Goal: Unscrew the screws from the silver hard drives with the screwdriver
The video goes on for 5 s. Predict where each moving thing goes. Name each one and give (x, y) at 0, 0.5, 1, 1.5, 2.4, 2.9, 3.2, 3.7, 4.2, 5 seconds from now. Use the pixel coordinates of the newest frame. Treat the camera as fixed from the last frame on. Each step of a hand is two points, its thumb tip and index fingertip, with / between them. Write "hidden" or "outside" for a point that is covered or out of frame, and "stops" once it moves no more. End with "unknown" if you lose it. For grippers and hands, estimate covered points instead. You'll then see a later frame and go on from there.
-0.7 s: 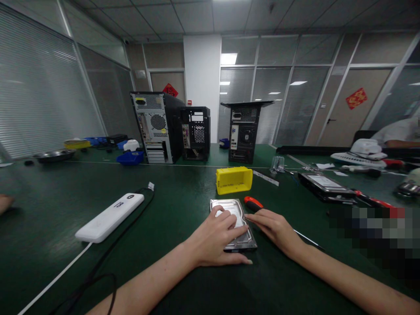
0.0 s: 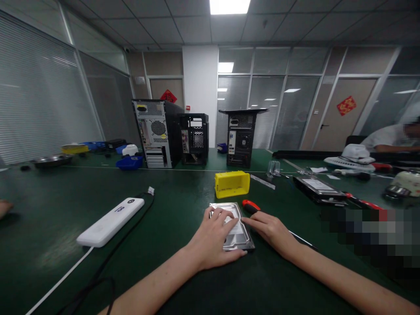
right hand: (252, 226)/(241, 221) (253, 227)/(240, 220) (253, 227)/(242, 220) (253, 227)/(242, 220) (253, 227)/(243, 220) (253, 226)/(242, 221) (254, 227)/(243, 220) (253, 227)/(243, 222) (253, 228)/(243, 222) (257, 217)/(250, 205)

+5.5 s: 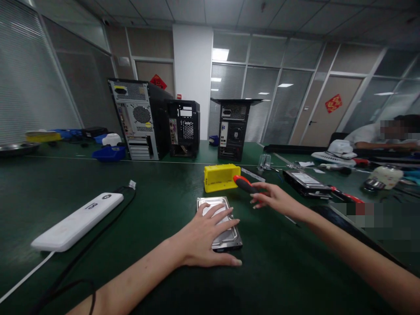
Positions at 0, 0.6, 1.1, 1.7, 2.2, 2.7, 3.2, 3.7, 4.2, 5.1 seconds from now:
red and black screwdriver: (249, 187) (248, 166) (245, 168) (244, 169) (245, 169) (246, 168) (242, 166) (239, 165) (238, 166) (236, 166)
left hand: (240, 265)/(242, 221) (241, 263)/(242, 218) (242, 262)/(241, 218) (242, 259)/(241, 216) (238, 236)/(236, 210) (239, 219)/(236, 217) (238, 218)/(237, 215) (238, 218)/(238, 215) (238, 219)/(238, 215) (241, 218)/(239, 211)
right hand: (253, 195)/(247, 187) (244, 170)/(244, 160) (240, 173)/(240, 163) (240, 176)/(240, 164) (240, 176)/(241, 161) (239, 177)/(246, 160) (232, 178)/(233, 162) (228, 179)/(229, 167) (237, 165)/(229, 165) (232, 169)/(228, 169)

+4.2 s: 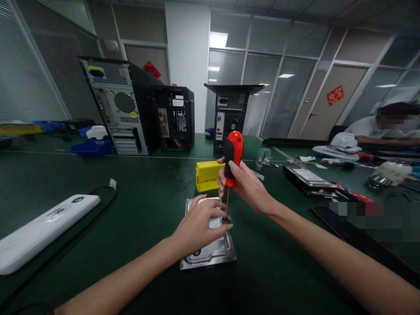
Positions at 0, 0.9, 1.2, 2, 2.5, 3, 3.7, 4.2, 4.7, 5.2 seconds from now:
red and black screwdriver: (232, 166) (228, 167) (230, 168) (274, 203) (271, 232) (246, 209) stops
right hand: (231, 164)/(221, 164) (224, 170)/(219, 169) (217, 178)/(223, 166) (271, 202)/(266, 192) (286, 238)/(264, 217) unknown

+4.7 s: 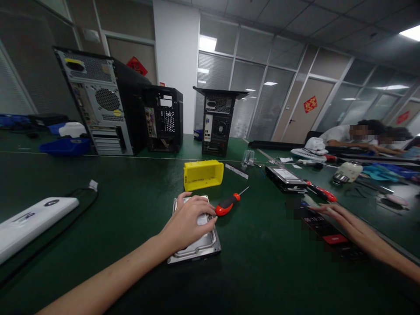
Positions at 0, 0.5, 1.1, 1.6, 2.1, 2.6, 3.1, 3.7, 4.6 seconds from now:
red and black screwdriver: (229, 203) (229, 203) (236, 158) (225, 161) (223, 164) (221, 165) (218, 167) stops
left hand: (216, 220)/(220, 217) (216, 221)/(220, 217) (219, 227)/(219, 217) stops
right hand: (332, 212)/(318, 209) (252, 205)/(238, 195) (237, 165)/(240, 133) (228, 162)/(235, 129) (226, 164)/(232, 131) (225, 166)/(231, 133) (223, 167)/(230, 133) stops

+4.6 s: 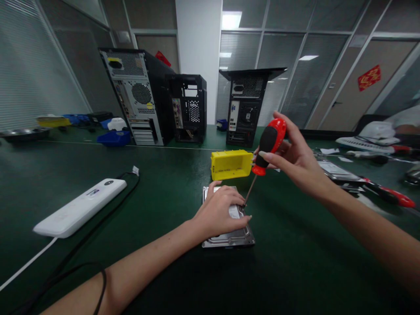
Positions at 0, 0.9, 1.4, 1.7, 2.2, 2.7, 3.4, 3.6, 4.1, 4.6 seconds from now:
red and black screwdriver: (266, 153) (268, 154) (266, 156) (268, 153) (269, 150) (271, 150) (273, 150) (273, 150) stops
silver hard drive: (226, 215) (227, 215) (226, 216) (229, 212) (231, 209) (231, 209) (233, 211) (232, 211) (234, 213) (235, 213)
left hand: (252, 220)/(247, 210) (254, 221)/(248, 209) (223, 266)/(218, 186) (227, 253)/(222, 185) (221, 174)/(206, 149) (214, 162)/(214, 146) (225, 191)/(226, 175) (223, 186)/(222, 175) (239, 206)/(241, 191) (265, 226)/(256, 205)
right hand: (263, 156)/(272, 113) (255, 158)/(259, 132) (247, 158)/(262, 119) unknown

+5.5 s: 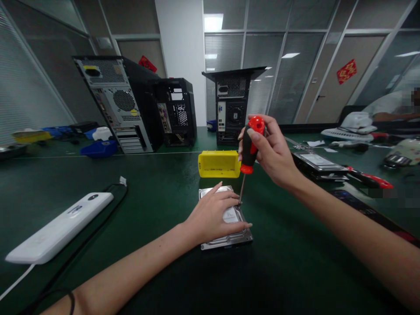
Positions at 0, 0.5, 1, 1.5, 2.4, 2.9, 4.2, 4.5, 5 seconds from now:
red and black screwdriver: (250, 151) (246, 151) (241, 151) (242, 153) (247, 154) (246, 155) (245, 153) (247, 154) (242, 153)
right hand: (251, 134)/(249, 117) (243, 134)/(239, 122) (243, 128)/(229, 124) (245, 124)/(233, 125) (247, 125)/(239, 129) (238, 135)/(237, 130) (252, 122)/(232, 124) (239, 135)/(242, 127) (240, 133)/(233, 129)

